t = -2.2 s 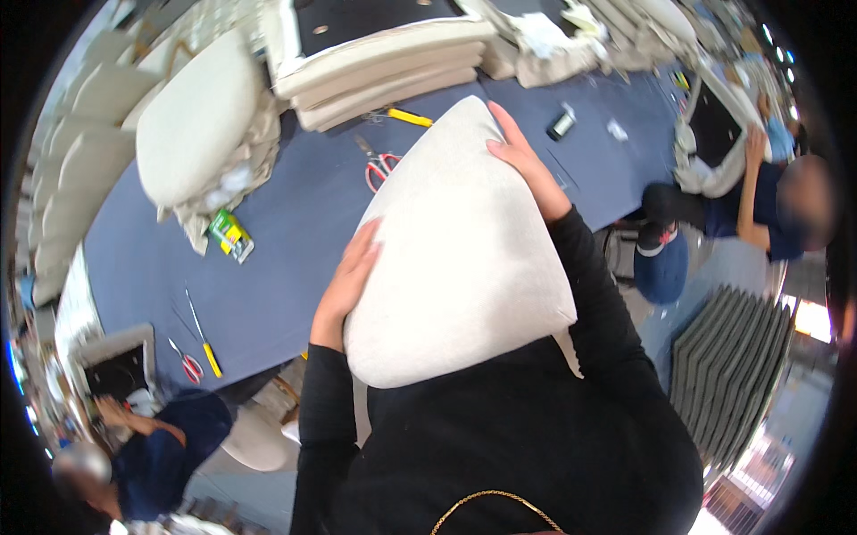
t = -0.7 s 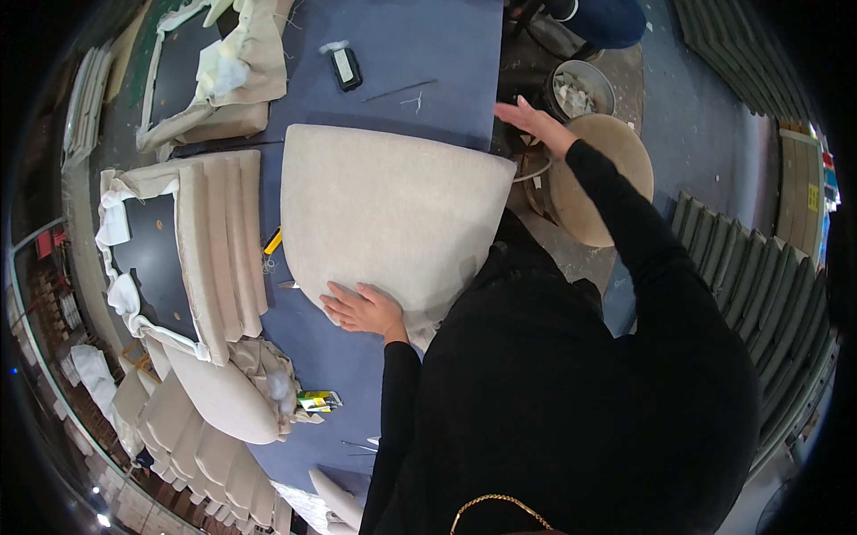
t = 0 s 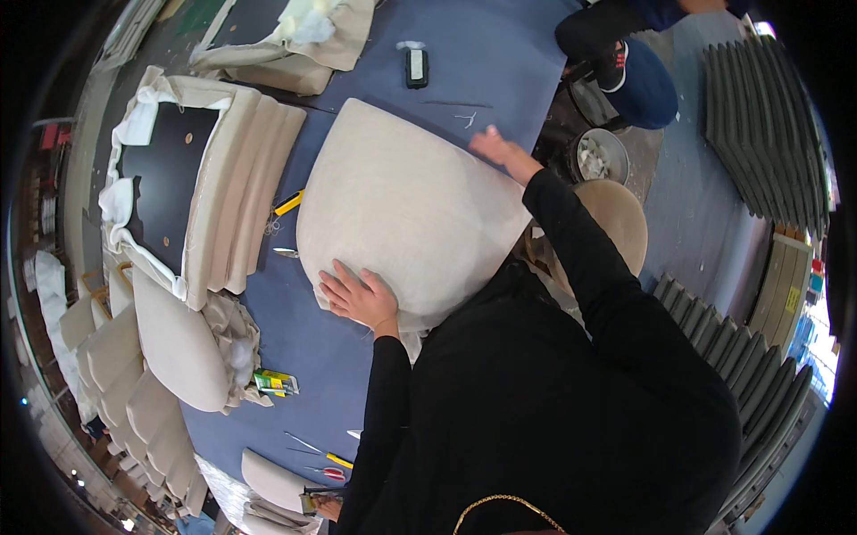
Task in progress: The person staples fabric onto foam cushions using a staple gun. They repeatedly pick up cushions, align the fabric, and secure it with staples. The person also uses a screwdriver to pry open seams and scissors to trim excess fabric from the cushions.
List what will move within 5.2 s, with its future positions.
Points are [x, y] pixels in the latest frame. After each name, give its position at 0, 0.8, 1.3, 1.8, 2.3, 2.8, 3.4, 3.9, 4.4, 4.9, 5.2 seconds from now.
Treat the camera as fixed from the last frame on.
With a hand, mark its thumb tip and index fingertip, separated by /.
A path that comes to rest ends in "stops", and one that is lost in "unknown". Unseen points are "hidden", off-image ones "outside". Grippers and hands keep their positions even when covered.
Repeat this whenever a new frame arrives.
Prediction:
beige fabric-covered seat cushion: [406, 217] [394, 217] [401, 214] [409, 222] [384, 219] [344, 394] [272, 391] [262, 386] [258, 400] [265, 387] [259, 380]
yellow pneumatic staple gun: hidden hidden hidden hidden [499, 303] [499, 303] hidden hidden hidden hidden [449, 176]
left hand: [363, 271]/[333, 263] [368, 272]/[337, 261] [365, 273]/[334, 264] [331, 278]/[306, 280] [351, 262]/[359, 250] [299, 281]/[112, 278] [256, 406]/[197, 348] [259, 416]/[206, 356] [265, 420]/[212, 354] [290, 414]/[222, 358] [322, 392]/[215, 356]
right hand: [490, 128]/[472, 140] [348, 81]/[359, 100] [451, 88]/[446, 100] [545, 188]/[522, 187] [401, 282]/[372, 107] [316, 309]/[223, 203] [263, 374]/[194, 280] [271, 389]/[206, 270] [269, 426]/[198, 309] [300, 401]/[218, 284] [436, 207]/[427, 167]

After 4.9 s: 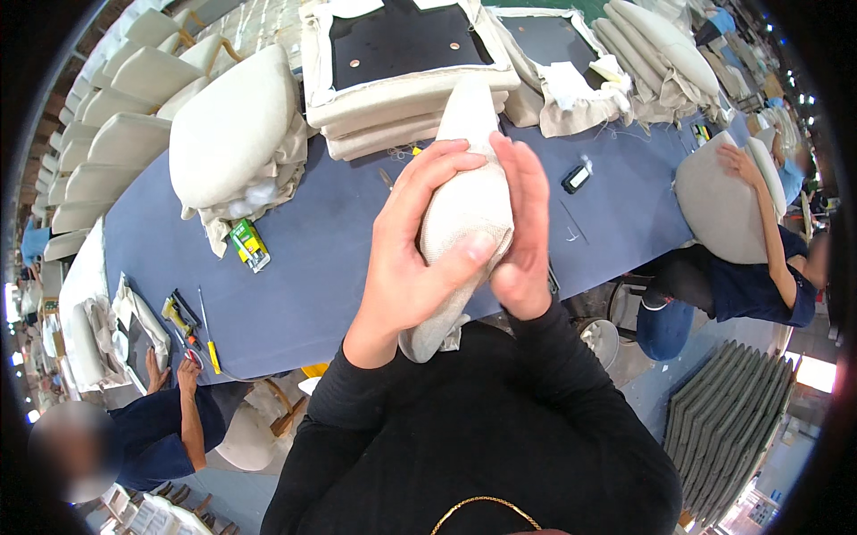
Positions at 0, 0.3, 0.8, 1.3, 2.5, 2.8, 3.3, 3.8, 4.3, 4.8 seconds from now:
beige fabric-covered seat cushion: [466, 214] [463, 205] [471, 205] [491, 214] [495, 214] [458, 269] [431, 328] [312, 298] [278, 315] [279, 317]
yellow pneumatic staple gun: hidden [528, 256] [552, 254] [565, 358] [565, 361] [563, 275] [547, 273] [527, 269] stops
left hand: [488, 247]/[474, 164] [490, 264]/[471, 157] [482, 305]/[438, 200] [496, 307]/[452, 202] [493, 307]/[458, 213] [411, 361]/[406, 276] [318, 373]/[311, 350] [211, 288]/[217, 238] [240, 315]/[254, 253] [342, 362]/[311, 311]
right hand: [500, 248]/[520, 143] [503, 264]/[524, 237] [541, 260]/[540, 258] [567, 367]/[579, 326] [577, 365]/[579, 322] [557, 300]/[566, 272] [518, 261]/[520, 233] [353, 328]/[336, 239] [241, 303]/[218, 168] [298, 376]/[277, 218]

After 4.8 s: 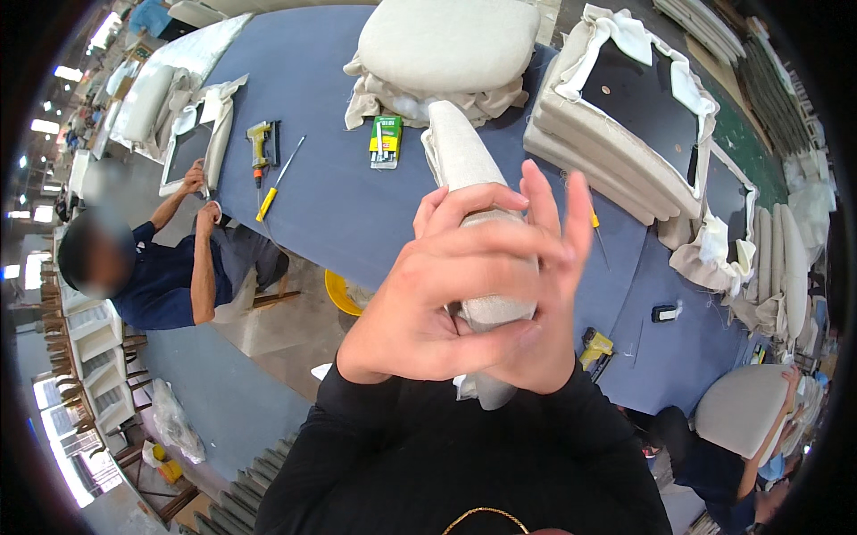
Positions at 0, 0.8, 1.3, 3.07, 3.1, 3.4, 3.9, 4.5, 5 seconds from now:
beige fabric-covered seat cushion: [482, 254] [489, 257] [516, 265] [553, 284] [558, 280] [581, 300] [600, 334] stops
yellow pneumatic staple gun: [596, 350] [595, 352] [642, 324] [608, 344] [609, 342] [596, 338] stops
long thin metal needle: [639, 344] [639, 344] [639, 344] [639, 344] [639, 344] [647, 351] [669, 370] [641, 408] [643, 404]
left hand: [498, 339]/[541, 283] [519, 320]/[491, 180] [544, 323]/[542, 191] [498, 339]/[485, 251] [508, 337]/[488, 248] [511, 389]/[545, 321] [609, 397]/[647, 363] [612, 415]/[647, 388] [612, 414]/[648, 387]
right hand: [439, 318]/[560, 177] [573, 362]/[600, 354] [627, 319]/[629, 313] [578, 346]/[602, 335] [579, 342]/[600, 332] [632, 324]/[637, 325] [667, 362]/[665, 354] [638, 423]/[653, 412] [640, 424]/[654, 409]

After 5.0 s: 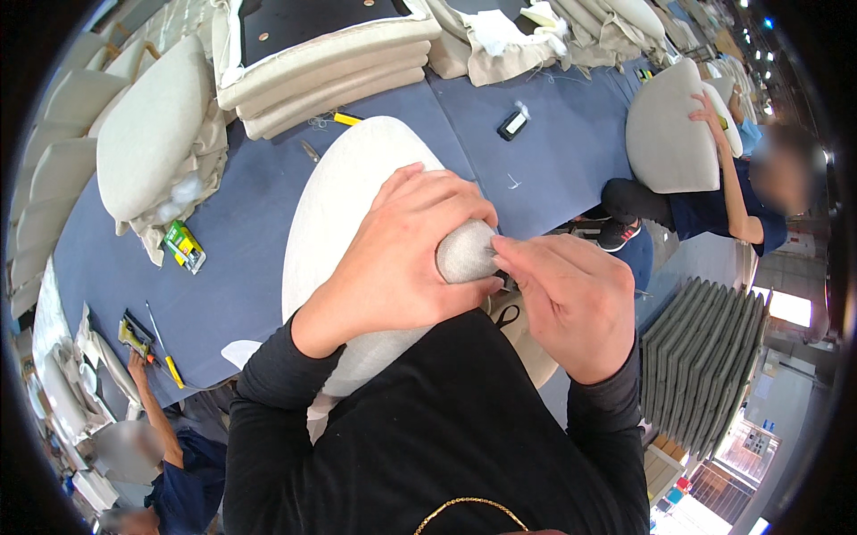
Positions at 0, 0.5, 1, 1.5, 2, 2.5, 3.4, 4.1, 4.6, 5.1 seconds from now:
beige fabric-covered seat cushion: [368, 243] [368, 240] [376, 241] [374, 245] [311, 268] [254, 263] [326, 254] [337, 297] [347, 296] [344, 262]
long thin metal needle: [498, 249] [502, 255] [510, 255] [502, 237] hidden hidden hidden [436, 184] [443, 191] hidden
left hand: [482, 284]/[488, 226] [489, 285]/[496, 232] [493, 285]/[499, 235] [472, 303]/[480, 245] [373, 361]/[361, 313] [312, 355]/[273, 310] [306, 327]/[278, 302] [287, 385]/[275, 369] [285, 358]/[277, 342] [277, 345]/[263, 322]
right hand: [518, 269]/[509, 245] [528, 274]/[514, 252] [517, 261]/[514, 248] [515, 234]/[517, 228] [343, 173]/[322, 190] [288, 156]/[277, 180] [387, 125]/[367, 134] [417, 219]/[442, 165] [439, 214]/[454, 170] [488, 105]/[495, 109]

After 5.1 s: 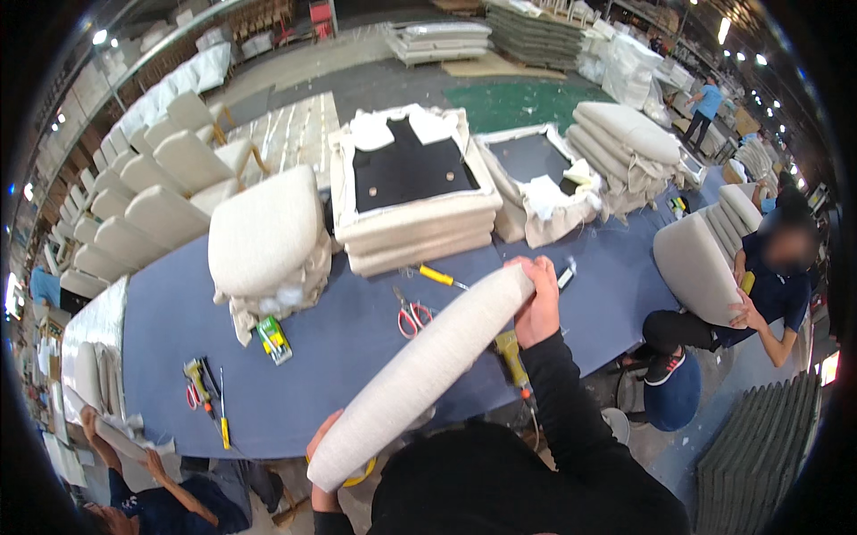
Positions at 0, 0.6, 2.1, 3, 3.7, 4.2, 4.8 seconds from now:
beige fabric-covered seat cushion: [422, 374] [456, 360] [435, 389] [400, 397] [414, 404] [392, 432] [357, 422]
long thin metal needle: hidden hidden hidden hidden hidden [419, 361] [328, 409]
left hand: [346, 434]/[339, 414] [392, 438]/[370, 400] [446, 447]/[429, 369] [444, 452]/[453, 400] [404, 400]/[399, 355] [432, 365]/[436, 327] [327, 426]/[325, 408]
right hand: [529, 266]/[534, 269] [546, 272]/[563, 275] [472, 326]/[463, 336] [444, 346]/[448, 344] [465, 349]/[455, 354] [429, 391]/[426, 379] [398, 396]/[345, 368]

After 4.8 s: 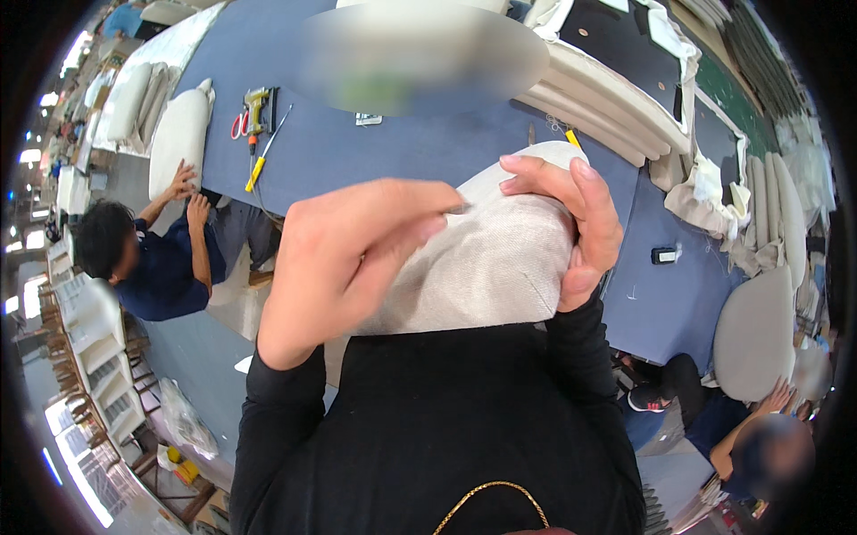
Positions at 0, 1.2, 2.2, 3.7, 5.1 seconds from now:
beige fabric-covered seat cushion: [489, 254] [464, 223] [464, 234] [476, 253] [621, 300]
long thin metal needle: [458, 210] [488, 267] [417, 303] hidden hidden
left hand: [437, 231]/[456, 207] [438, 285]/[469, 260] [428, 309]/[461, 284] [459, 342]/[496, 251] [511, 331]/[528, 273]
right hand: [588, 268]/[512, 172] [553, 262]/[486, 181] [566, 280]/[500, 197] [544, 282]/[515, 169] [687, 286]/[679, 263]

